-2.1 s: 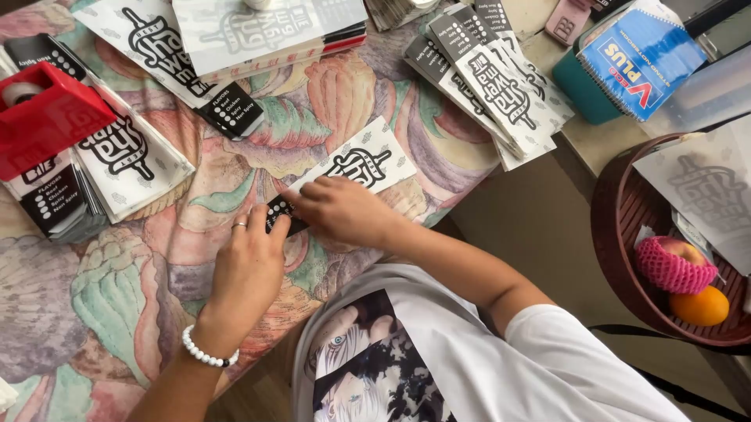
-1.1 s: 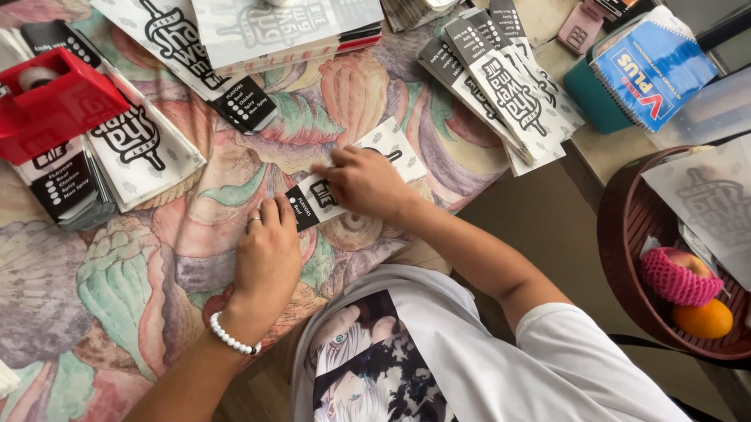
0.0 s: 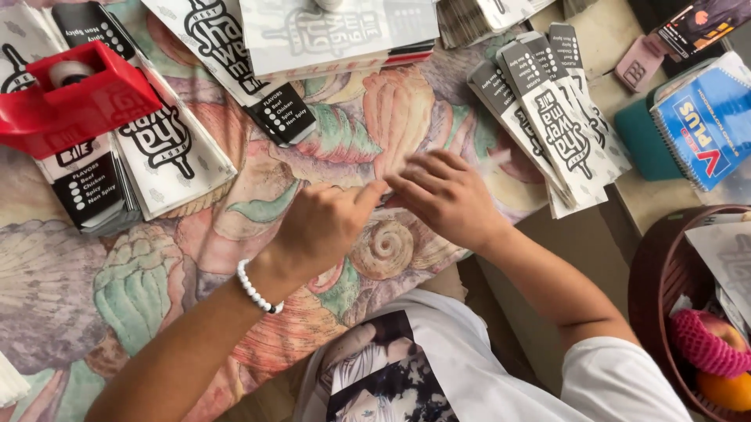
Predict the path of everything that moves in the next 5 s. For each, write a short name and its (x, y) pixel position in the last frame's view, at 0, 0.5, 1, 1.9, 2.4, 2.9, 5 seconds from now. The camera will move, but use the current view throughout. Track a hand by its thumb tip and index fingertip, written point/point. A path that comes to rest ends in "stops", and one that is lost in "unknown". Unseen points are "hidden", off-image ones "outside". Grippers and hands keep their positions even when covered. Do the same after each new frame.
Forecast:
folded black-and-white shawarma wrapper: (428, 185) (443, 175) (545, 165) (565, 116) stops
printed shawarma wrapper sheet: (337, 23) (337, 23) (337, 23) outside (344, 3) stops
left hand: (378, 199)/(380, 192) (364, 164)/(353, 185) (375, 143)/(385, 157) (302, 21)/outside (285, 36)/(278, 35) (285, 36)/(263, 1) (264, 4)/(262, 17)
right hand: (385, 195)/(384, 178) (458, 191)/(473, 129) (561, 147)/(552, 145) (339, 12)/(337, 5) (327, 37)/(313, 19) (317, 35)/(318, 28) outside

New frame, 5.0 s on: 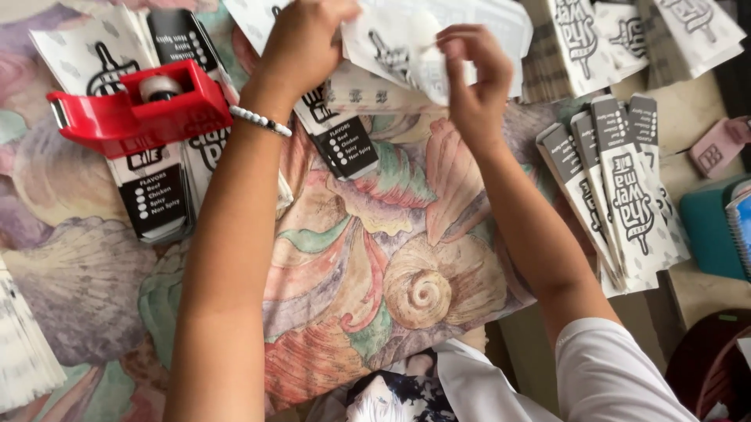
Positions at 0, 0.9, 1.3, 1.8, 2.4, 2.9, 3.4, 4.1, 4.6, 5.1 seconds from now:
printed shawarma wrapper sheet: (428, 41) (447, 110) (457, 143) (439, 238) (442, 264) (438, 251) (432, 240) (438, 237) (436, 223) (443, 231)
right hand: (444, 43)/(436, 40) (399, 50)/(425, 32) (551, 183)/(506, 128) (483, 217)/(499, 172) (515, 225)/(551, 188) (512, 218)/(566, 175) (508, 212)/(546, 171) (501, 210)/(533, 173) (491, 216)/(526, 178) (488, 226)/(520, 204)

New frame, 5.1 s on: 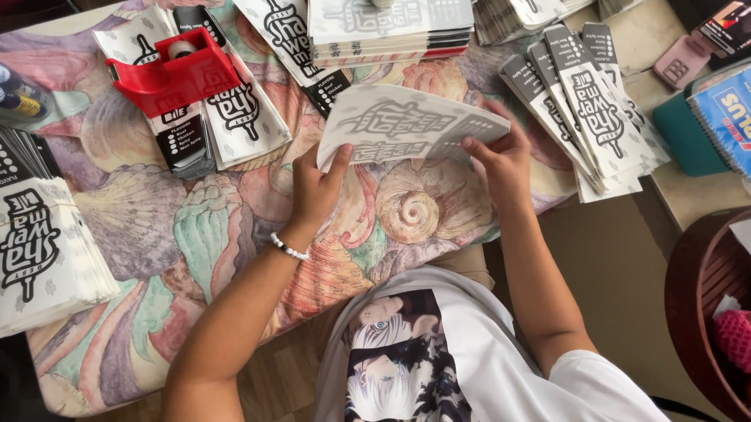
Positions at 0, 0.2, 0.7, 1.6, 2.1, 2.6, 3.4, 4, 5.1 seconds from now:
printed shawarma wrapper sheet: (408, 124) (402, 126) (398, 126) (398, 202) (383, 213) (383, 214) (384, 213) (384, 217) (389, 219)
left hand: (355, 144)/(355, 142) (352, 149)/(354, 134) (354, 151)/(359, 140) (302, 140)/(306, 131) (320, 163)/(325, 159) (316, 165)/(322, 159) (311, 163)/(314, 167) (310, 166)/(315, 173) (333, 180)/(340, 161)
right hand: (457, 136)/(483, 113) (468, 97)/(504, 50) (429, 85)/(431, 83) (386, 140)/(383, 140) (367, 155)/(364, 154) (366, 155)/(365, 153) (378, 158)/(373, 159) (375, 165)/(358, 164) (369, 164)/(354, 166)

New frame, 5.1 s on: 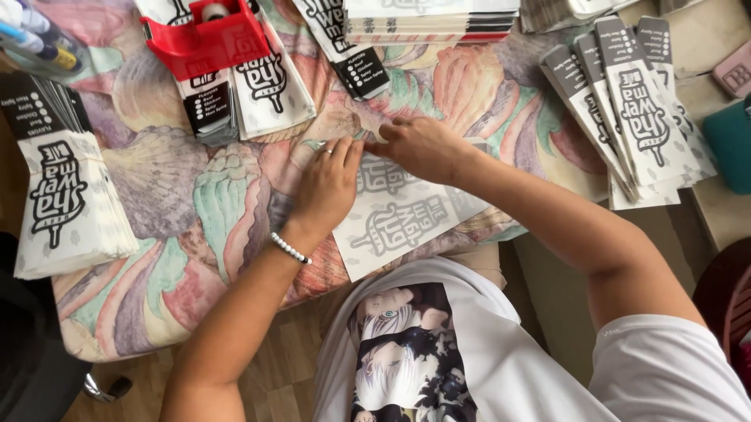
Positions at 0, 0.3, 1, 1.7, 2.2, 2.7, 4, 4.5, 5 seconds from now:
left hand: (352, 161)/(361, 141) (352, 161)/(363, 141) (350, 162)/(366, 142) (363, 164)/(390, 149) (361, 165)/(388, 146) (351, 165)/(366, 149) (357, 160)/(375, 148) (373, 154)/(376, 146) (404, 162)/(406, 143)
right hand: (390, 148)/(374, 148) (429, 140)/(424, 146) (454, 148)/(432, 142) (455, 146)/(424, 144) (507, 148)/(503, 154) (390, 159)/(388, 156) (408, 155)/(406, 149) (469, 149)/(467, 154) (480, 141)/(488, 114)

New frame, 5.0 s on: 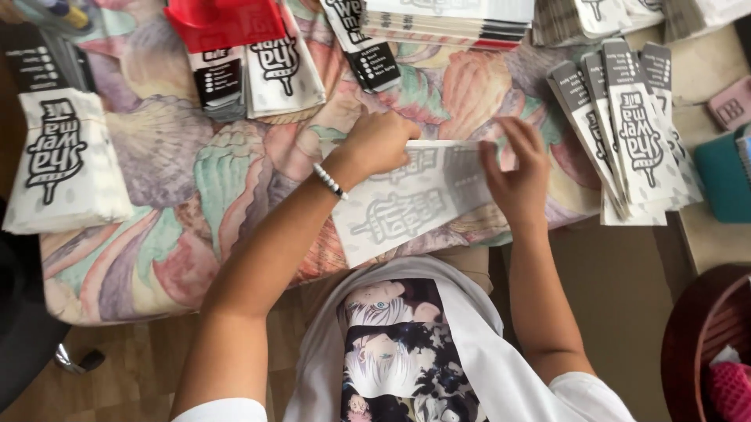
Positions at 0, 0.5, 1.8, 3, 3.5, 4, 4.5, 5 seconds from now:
printed shawarma wrapper sheet: (411, 197) (430, 78) (440, 143) (439, 162) stops
left hand: (408, 160)/(412, 141) (391, 114)/(393, 99) (354, 130)/(359, 127) (358, 182)/(364, 183) (356, 185)/(367, 183) (364, 197)/(376, 183) (364, 182)/(373, 173) (357, 178)/(379, 180)
right hand: (485, 145)/(496, 120) (476, 127)/(514, 78) (417, 188)/(411, 183) (403, 185)/(401, 185) (423, 190)/(421, 188) (405, 188)/(403, 190) (454, 192)/(451, 190) (473, 192)/(473, 192)

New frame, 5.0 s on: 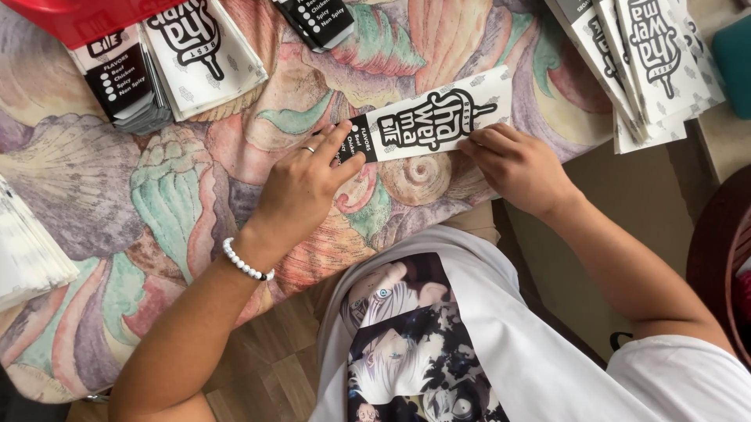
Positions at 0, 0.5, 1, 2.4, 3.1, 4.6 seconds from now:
left hand: (330, 162)/(355, 159) (339, 171)/(355, 161) (353, 167)/(361, 165) (348, 167)/(373, 160) (342, 160)/(368, 158) (338, 158)/(351, 160)
right hand: (468, 150)/(467, 150) (471, 150)/(472, 149) (364, 129)/(368, 131) (480, 146)/(473, 146) (469, 147)/(465, 145) (469, 150)/(462, 146)

